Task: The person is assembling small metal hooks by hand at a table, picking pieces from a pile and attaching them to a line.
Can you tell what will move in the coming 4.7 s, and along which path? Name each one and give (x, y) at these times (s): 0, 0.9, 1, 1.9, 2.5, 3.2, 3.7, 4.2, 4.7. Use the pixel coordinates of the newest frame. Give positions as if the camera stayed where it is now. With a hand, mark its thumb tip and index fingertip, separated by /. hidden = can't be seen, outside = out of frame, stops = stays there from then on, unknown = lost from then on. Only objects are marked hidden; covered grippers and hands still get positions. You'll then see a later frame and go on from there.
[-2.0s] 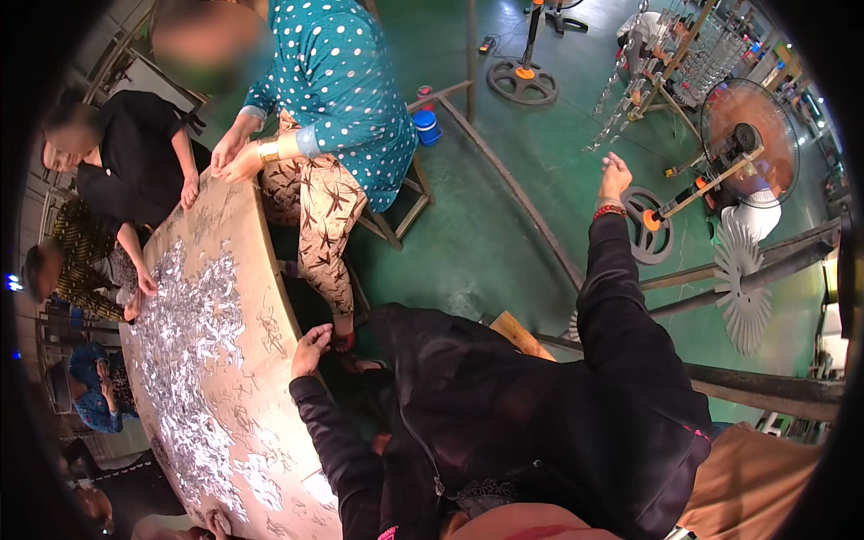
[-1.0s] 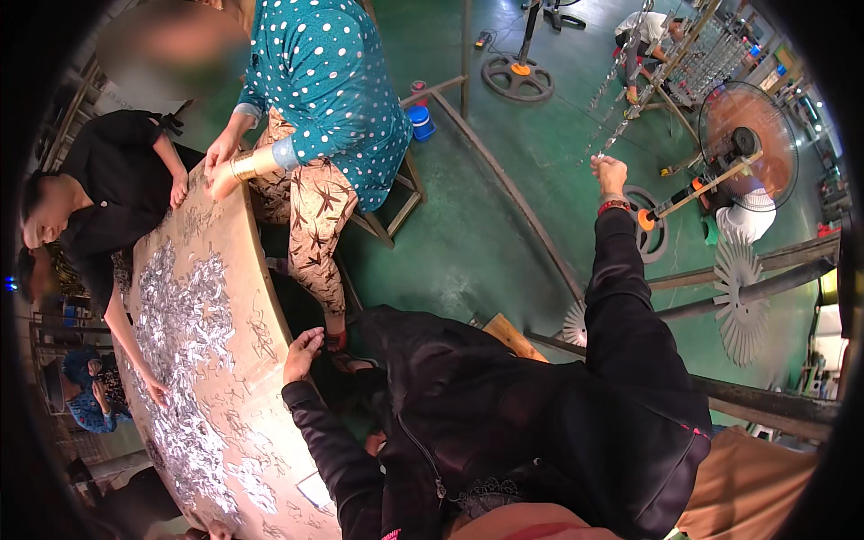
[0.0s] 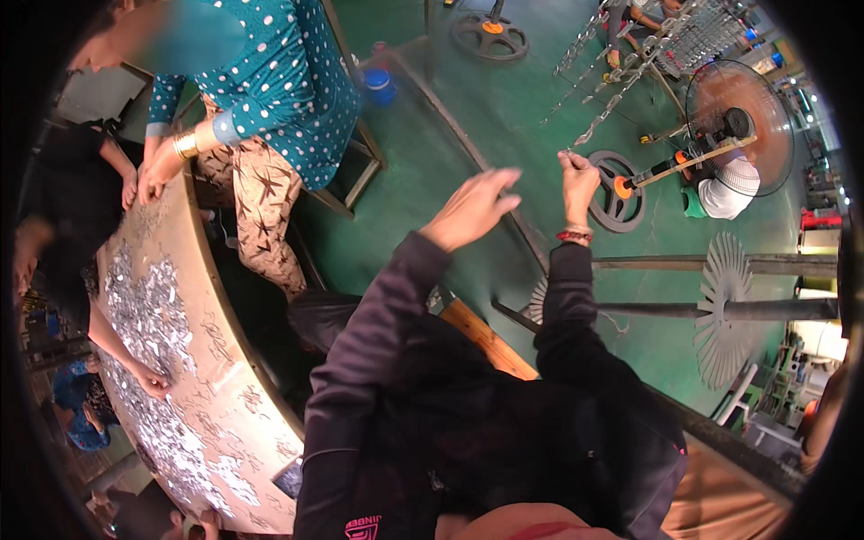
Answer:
short chain of linked metal hooks and silver pieces: hidden hidden hidden hidden (207, 398) (215, 405) (206, 387) (224, 385) (247, 368)
left hand: (510, 202)/(511, 177) (373, 333)/(370, 323) (323, 370)/(318, 368) (228, 447)/(226, 448) (210, 405)/(208, 404) (220, 410)/(218, 409) (220, 397)/(216, 397) (226, 417)/(224, 421) (234, 410)/(230, 409)
right hand: (560, 154)/(566, 151) (519, 159)/(516, 153) (491, 166)/(485, 158) (191, 317)/(187, 315) (213, 394)/(204, 392) (192, 353)/(191, 353) (203, 381)/(192, 373) (214, 375)/(204, 370) (240, 359)/(230, 355)

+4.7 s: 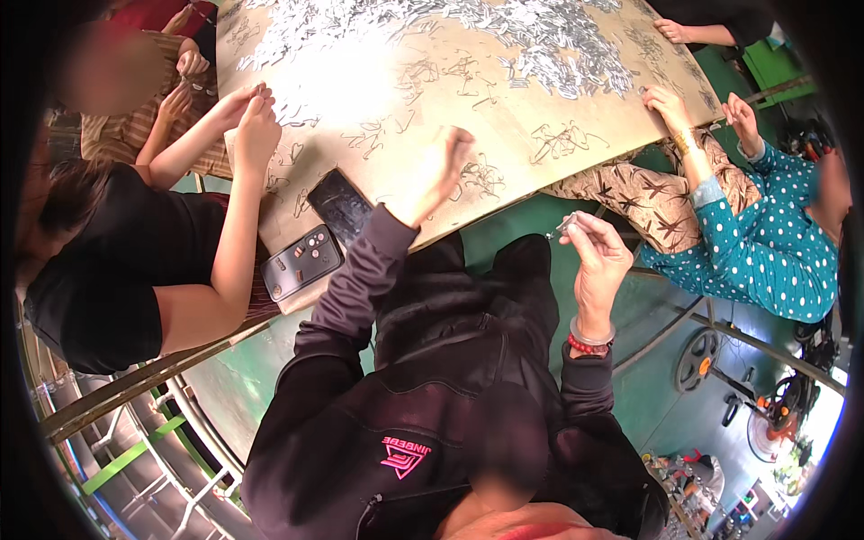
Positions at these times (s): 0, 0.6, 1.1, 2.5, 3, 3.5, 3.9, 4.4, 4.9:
short chain of linked metal hooks and silver pieces: (560, 229) (570, 221) (555, 213) (570, 213) (562, 208) (559, 222) (557, 219) (575, 200) (561, 203)
left hand: (465, 151)/(462, 143) (560, 221)/(562, 212) (545, 215)/(546, 211) (556, 225)/(553, 215) (541, 205)/(538, 173) (452, 108)/(448, 100) (541, 174)/(543, 172) (562, 200)/(565, 193) (550, 210)/(550, 205)
right hand: (573, 226)/(579, 212) (568, 234)/(575, 218) (581, 99)/(579, 90) (581, 217)/(586, 191) (578, 210)/(585, 192) (587, 216)/(592, 201) (578, 220)/(582, 203) (594, 199)/(598, 181) (569, 91)/(562, 84)

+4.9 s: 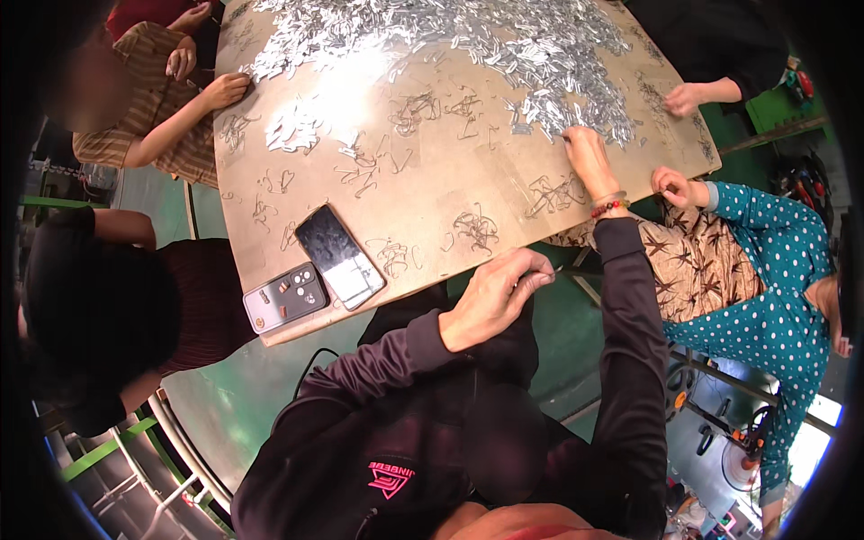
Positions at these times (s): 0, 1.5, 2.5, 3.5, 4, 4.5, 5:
short chain of linked metal hooks and silver pieces: (556, 270) (554, 282) (570, 288) (543, 294) (583, 273) (582, 274) (577, 267)
left hand: (544, 277)/(544, 271) (455, 136)/(458, 125) (557, 287)/(565, 279) (533, 296)/(537, 291) (566, 283)/(566, 274) (564, 284)/(563, 266) (432, 148)/(436, 139)
right hand: (572, 139)/(565, 131) (584, 279)/(590, 267) (570, 296)/(579, 280) (548, 136)/(545, 126) (591, 270)/(596, 247) (593, 277)/(604, 261) (598, 269)/(605, 255)

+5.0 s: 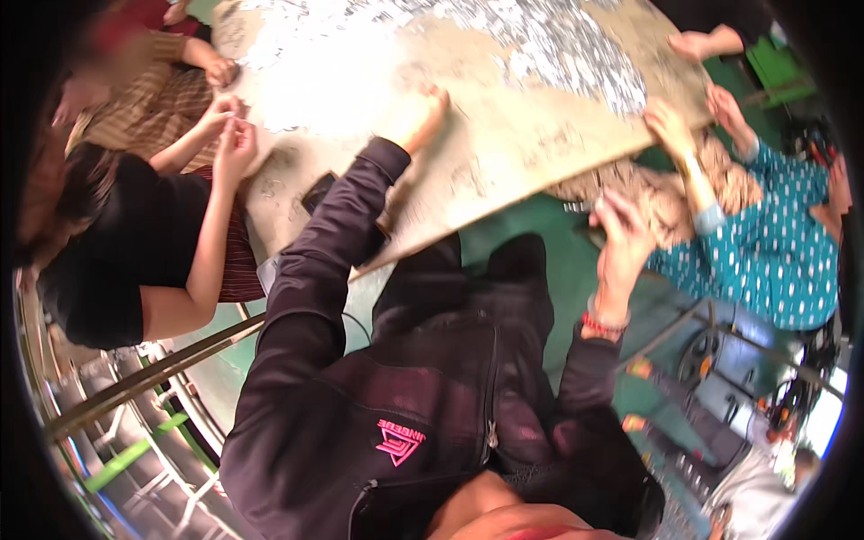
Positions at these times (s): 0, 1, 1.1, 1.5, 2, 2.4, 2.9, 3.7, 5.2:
short chain of linked metal hooks and silver pieces: (579, 207) (576, 199) (574, 201) (549, 203) (571, 194) (573, 203) (559, 214) (572, 195) (544, 201)
left hand: (428, 109)/(432, 101) (568, 199)/(571, 195) (566, 204)/(569, 201) (540, 206)/(540, 202) (560, 203)/(557, 195) (560, 208)/(556, 186) (474, 112)/(475, 108) (556, 201)/(559, 193) (492, 101)/(502, 86)
right hand: (601, 206)/(606, 193) (615, 136)/(607, 125) (568, 90)/(560, 85) (520, 77)/(517, 76) (584, 188)/(588, 169) (588, 208)/(601, 192) (589, 211)/(596, 193) (597, 155)/(595, 137) (582, 202)/(587, 186)

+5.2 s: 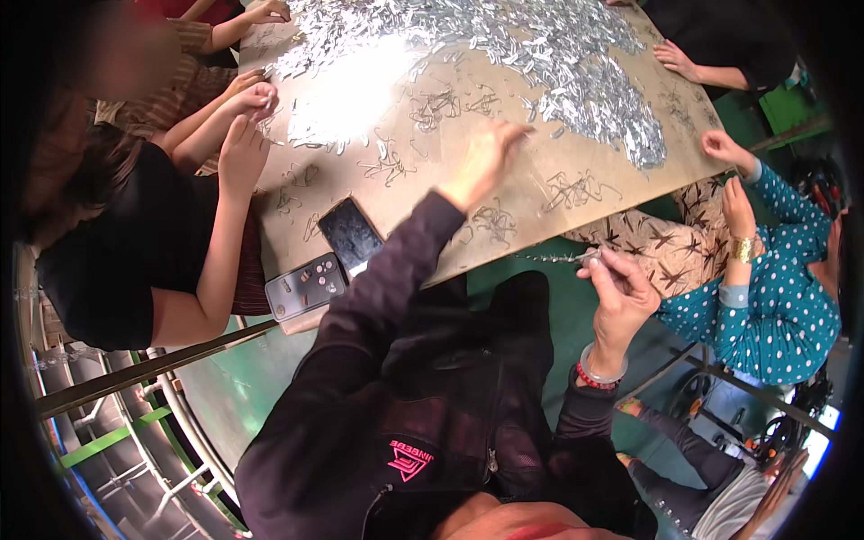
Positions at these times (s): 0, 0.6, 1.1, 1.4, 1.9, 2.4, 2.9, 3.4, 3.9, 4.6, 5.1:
short chain of linked metal hooks and silver pieces: (560, 258) (551, 272) (593, 272) (591, 258) (576, 269) (599, 267) (547, 272) (547, 289) (548, 296) (545, 287) (582, 271)
left hand: (518, 148)/(529, 133) (565, 200)/(565, 206) (585, 272)/(591, 261) (576, 263)/(581, 256) (562, 274)/(567, 267) (582, 272)/(581, 263) (505, 136)/(495, 134) (513, 145)/(510, 135) (513, 145)/(514, 139) (536, 193)/(540, 190) (577, 272)/(581, 267)
right hand: (596, 262)/(603, 248) (586, 271)/(592, 257) (594, 280)/(601, 265) (591, 163)/(587, 144) (571, 158)/(569, 134) (605, 274)/(626, 248) (590, 273)/(598, 258) (581, 284)/(589, 268) (589, 292)/(598, 279) (589, 276)/(598, 259) (578, 286)/(588, 267)

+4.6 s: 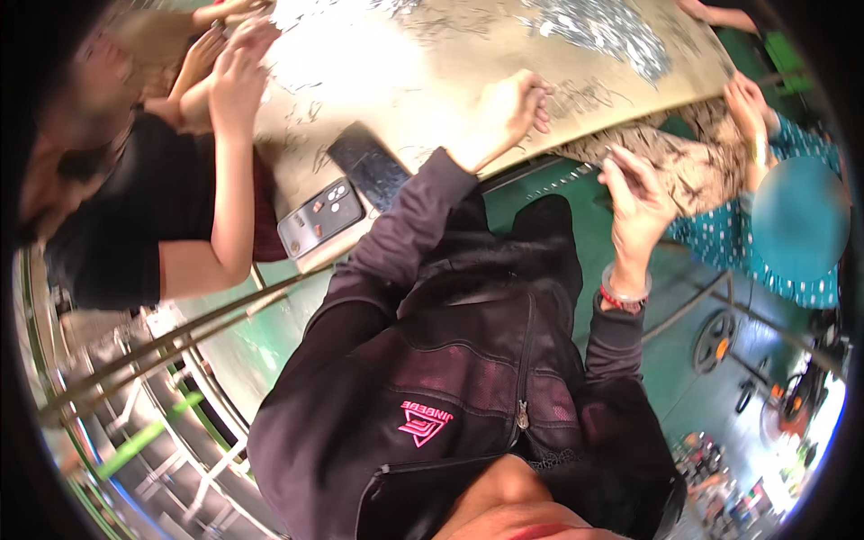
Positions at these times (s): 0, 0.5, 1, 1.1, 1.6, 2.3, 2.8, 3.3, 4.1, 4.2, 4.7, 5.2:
short chain of linked metal hooks and silver pieces: (564, 180) (599, 159) (601, 157) (605, 153) (592, 156) (616, 153) (589, 166) (564, 189) (580, 203) (582, 198) (575, 176) (579, 201)
small bunch of wire hooks: hidden hidden hidden hidden hidden hidden hidden (410, 98) (560, 105) (564, 100) (557, 104) (300, 161)
left hand: (542, 95)/(546, 93) (594, 157)/(597, 153) (595, 155)/(595, 146) (592, 151)/(594, 143) (580, 163)/(581, 156) (601, 163)/(596, 151) (556, 145)/(550, 127) (417, 113)/(417, 107) (566, 100)/(563, 102) (567, 99)/(563, 101) (555, 111)/(549, 106) (290, 170)/(291, 162)
right hand: (607, 165)/(614, 146) (598, 177)/(606, 155) (597, 168)/(604, 152) (613, 156)/(619, 138) (585, 53)/(577, 47) (632, 152)/(640, 127) (625, 160)/(636, 143) (623, 180)/(636, 163) (628, 200)/(642, 183) (627, 196)/(641, 180) (632, 178)/(642, 164) (661, 186)/(668, 170)

